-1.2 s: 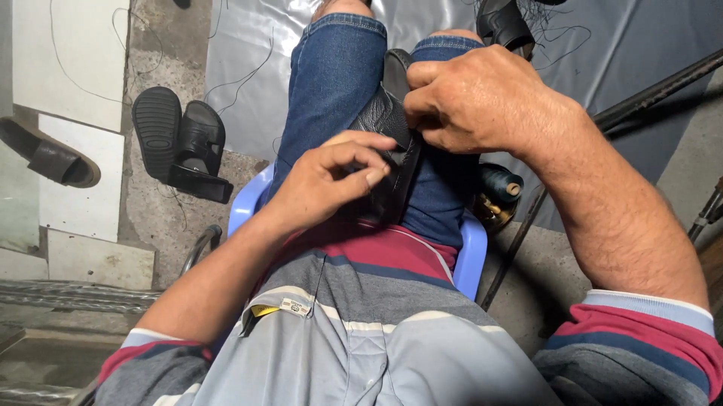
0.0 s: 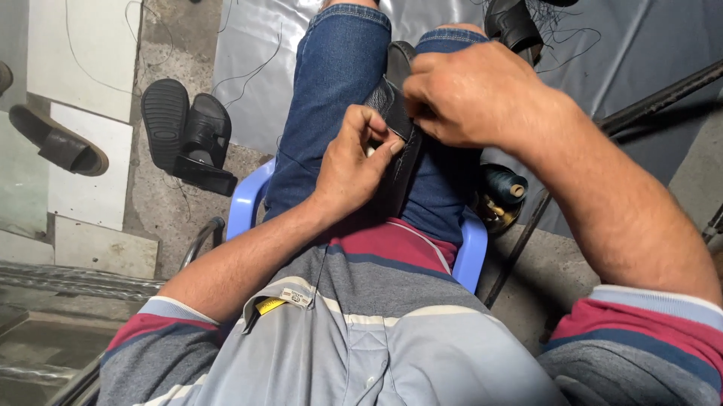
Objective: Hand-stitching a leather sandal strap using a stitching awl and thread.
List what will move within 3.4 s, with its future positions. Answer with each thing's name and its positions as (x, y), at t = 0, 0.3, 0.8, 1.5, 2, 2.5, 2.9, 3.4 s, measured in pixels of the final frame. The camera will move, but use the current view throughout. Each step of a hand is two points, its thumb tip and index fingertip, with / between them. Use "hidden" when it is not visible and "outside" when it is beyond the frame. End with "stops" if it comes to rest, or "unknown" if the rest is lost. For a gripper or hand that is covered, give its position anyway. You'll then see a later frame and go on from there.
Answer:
brass-handled stitching awl: hidden hidden hidden (474, 137) (477, 142) (464, 124) (464, 139) (462, 165)
dark stitching thread: (394, 133) (399, 137) (439, 129) (417, 154) (407, 132) (411, 119) (395, 142) (340, 172)
left hand: (395, 144)/(379, 131) (386, 146)/(383, 132) (424, 140)/(425, 118) (401, 153)/(402, 149) (366, 162)/(367, 148) (334, 179)/(346, 183) (366, 158)/(366, 144) (285, 154)/(296, 156)
right hand: (421, 119)/(424, 115) (442, 124)/(436, 119) (492, 128)/(456, 95) (452, 140)/(450, 133) (457, 126)/(456, 100) (432, 116)/(430, 110) (427, 124)/(427, 118) (424, 151)/(449, 122)

